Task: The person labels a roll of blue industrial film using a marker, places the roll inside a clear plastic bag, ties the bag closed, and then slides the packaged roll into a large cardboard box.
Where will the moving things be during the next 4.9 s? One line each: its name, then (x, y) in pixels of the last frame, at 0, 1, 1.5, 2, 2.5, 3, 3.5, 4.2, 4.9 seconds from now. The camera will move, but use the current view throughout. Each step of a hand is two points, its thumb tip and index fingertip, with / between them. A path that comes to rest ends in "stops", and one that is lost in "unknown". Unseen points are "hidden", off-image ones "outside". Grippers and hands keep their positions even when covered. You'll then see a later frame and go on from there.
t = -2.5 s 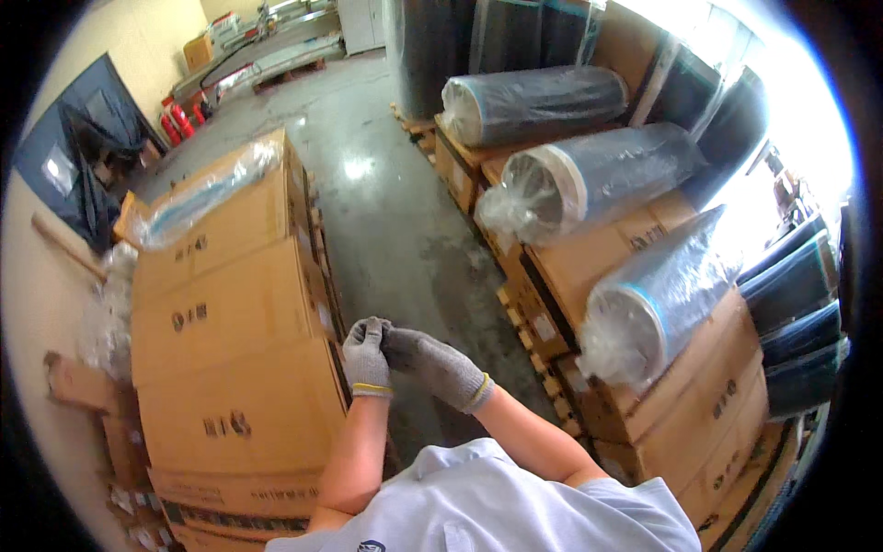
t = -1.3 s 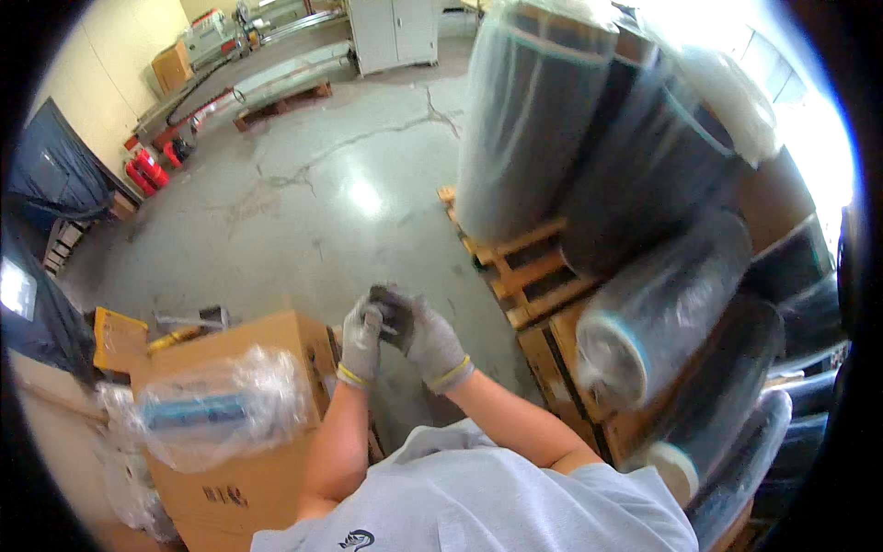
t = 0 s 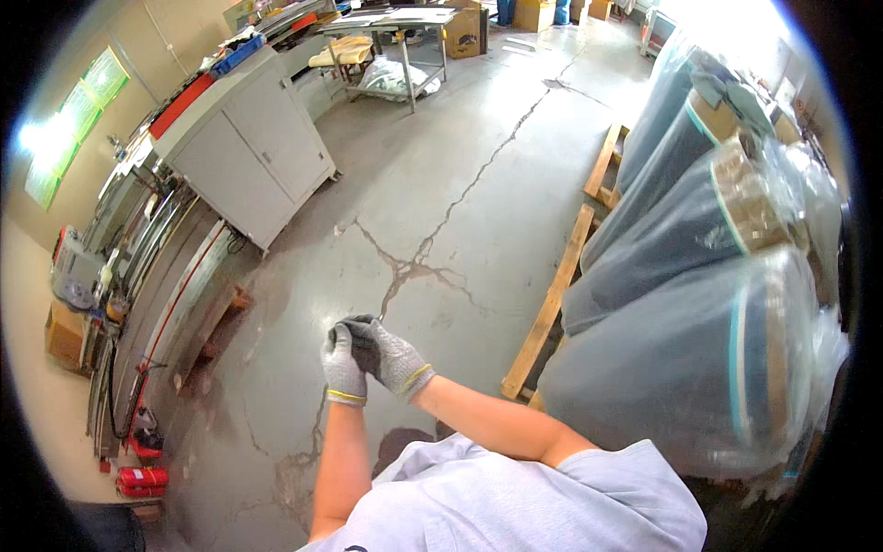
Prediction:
gray work glove: (386, 356) (375, 124) (393, 114) (474, 56) (550, 36) (590, 18) (606, 14) (620, 5) outside
left hand: (338, 326)/(359, 321) (356, 104)/(360, 111) (385, 94)/(383, 104) (473, 39)/(465, 44) (540, 24)/(544, 28) (581, 12)/(587, 15) (603, 7)/(604, 10) (621, 6)/(621, 8) outside
right hand: (370, 325)/(343, 327) (477, 257)/(471, 262) (517, 175)/(515, 175) (550, 97)/(546, 101) (608, 79)/(610, 81) (607, 19)/(601, 21) (611, 16)/(608, 18) (621, 5)/(620, 7) outside

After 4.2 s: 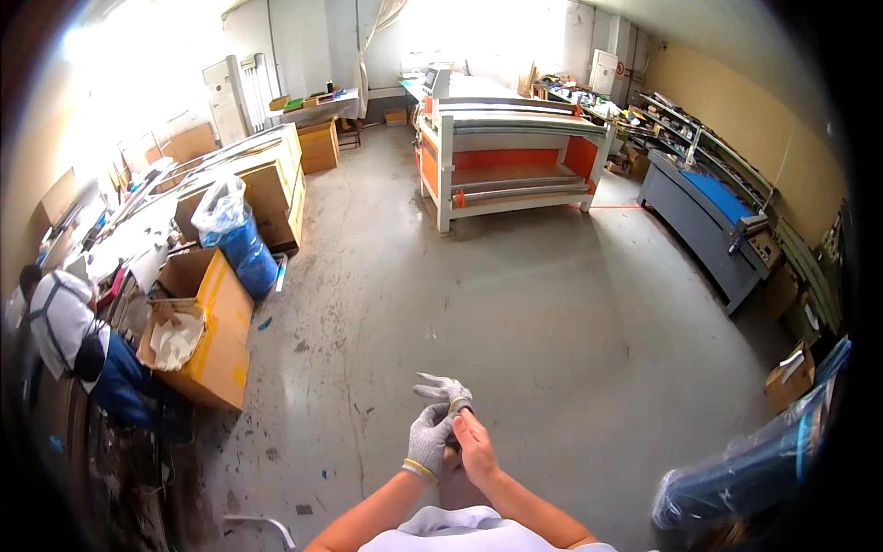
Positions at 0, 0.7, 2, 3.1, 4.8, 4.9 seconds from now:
black marker: hidden hidden hidden hidden (372, 131) (347, 138)
gray work glove: (444, 393) (358, 190) hidden hidden hidden hidden
left hand: (454, 410)/(453, 408) (369, 198)/(371, 198) (371, 110)/(369, 111) (384, 111)/(383, 113) (417, 102)/(423, 103) (419, 108)/(427, 106)
right hand: (459, 411)/(445, 403) (349, 190)/(343, 187) (369, 112)/(368, 115) (417, 151)/(419, 155) (373, 128)/(369, 133) (347, 134)/(344, 138)

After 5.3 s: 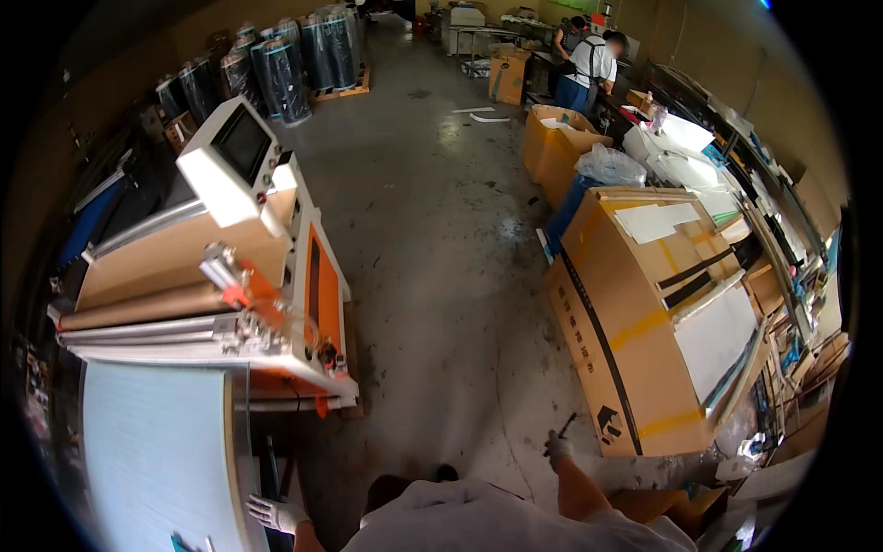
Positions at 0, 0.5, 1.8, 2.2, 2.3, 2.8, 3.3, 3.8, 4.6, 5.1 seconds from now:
black marker: (566, 426) (556, 293) (490, 139) (435, 82) (426, 71) (446, 81) (412, 50) (432, 57) (415, 40) (407, 33)
left hand: (284, 494)/(252, 488) (390, 274)/(382, 280) (387, 89)/(386, 94) (365, 113)/(362, 117) (362, 111)/(358, 115) (376, 61)/(376, 64) (368, 71)/(367, 74) (381, 46)/(380, 48) (379, 48)/(377, 50) (384, 30)/(383, 33)
right hand: (554, 435)/(552, 442) (544, 296)/(545, 313) (483, 138)/(483, 143) (434, 80)/(438, 85) (427, 70)/(429, 74) (440, 81)/(442, 83) (412, 49)/(414, 53) (429, 57)/(430, 58) (413, 40)/(416, 41) (418, 36)/(419, 36)

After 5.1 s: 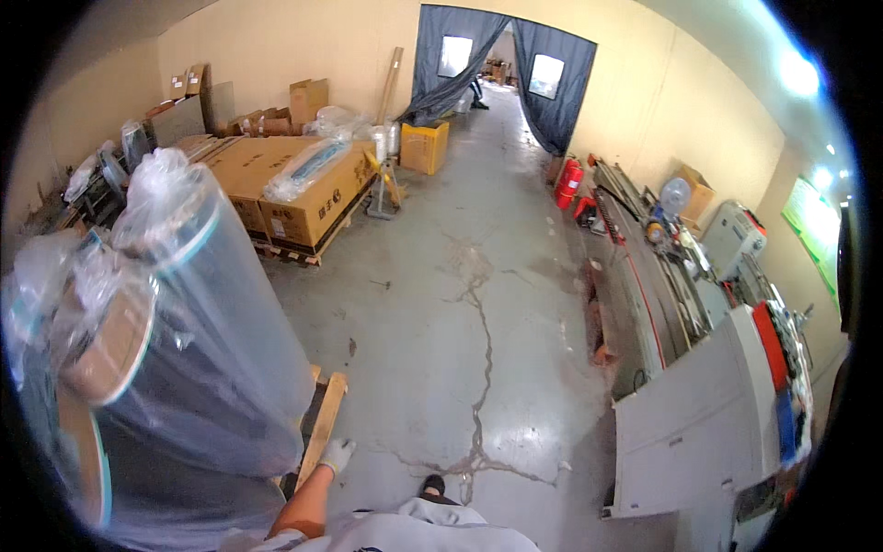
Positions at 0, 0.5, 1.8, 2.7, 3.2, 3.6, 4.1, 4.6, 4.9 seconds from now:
black marker: (485, 474) (490, 321) (301, 217) (177, 199) (181, 190) (136, 184) (155, 193) (135, 179) (133, 188)
left hand: (355, 443)/(349, 443) (318, 420)/(311, 429) (219, 288)/(219, 296) (147, 257)/(148, 262) (115, 224)/(116, 227) (113, 234)/(114, 238) (105, 210)/(104, 212) (119, 187)/(119, 190) (126, 186)/(125, 189)
right hand: (520, 540)/(521, 547) (485, 327)/(488, 334) (302, 220)/(305, 222) (176, 198)/(182, 200) (175, 192)/(181, 194) (134, 184)/(137, 187) (152, 196)/(153, 197) (132, 180)/(133, 182) (131, 188)/(132, 190)

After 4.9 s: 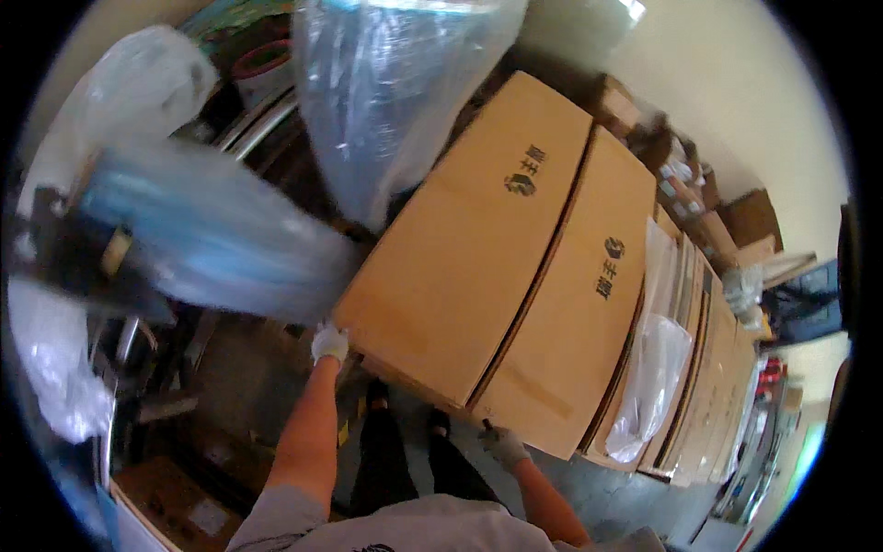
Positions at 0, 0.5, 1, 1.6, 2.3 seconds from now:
black marker: (488, 428) (409, 421) (482, 406) (547, 387) (482, 279)
large cardboard box: (510, 276) (520, 271) (505, 263) (497, 263) (471, 255)
left hand: (346, 332)/(330, 326) (325, 306)/(317, 313) (504, 387)/(500, 365) (379, 336)/(369, 311) (292, 271)/(281, 270)
right hand: (487, 436)/(486, 432) (412, 431)/(409, 424) (479, 422)/(491, 406) (544, 388)/(543, 392) (490, 291)/(491, 283)

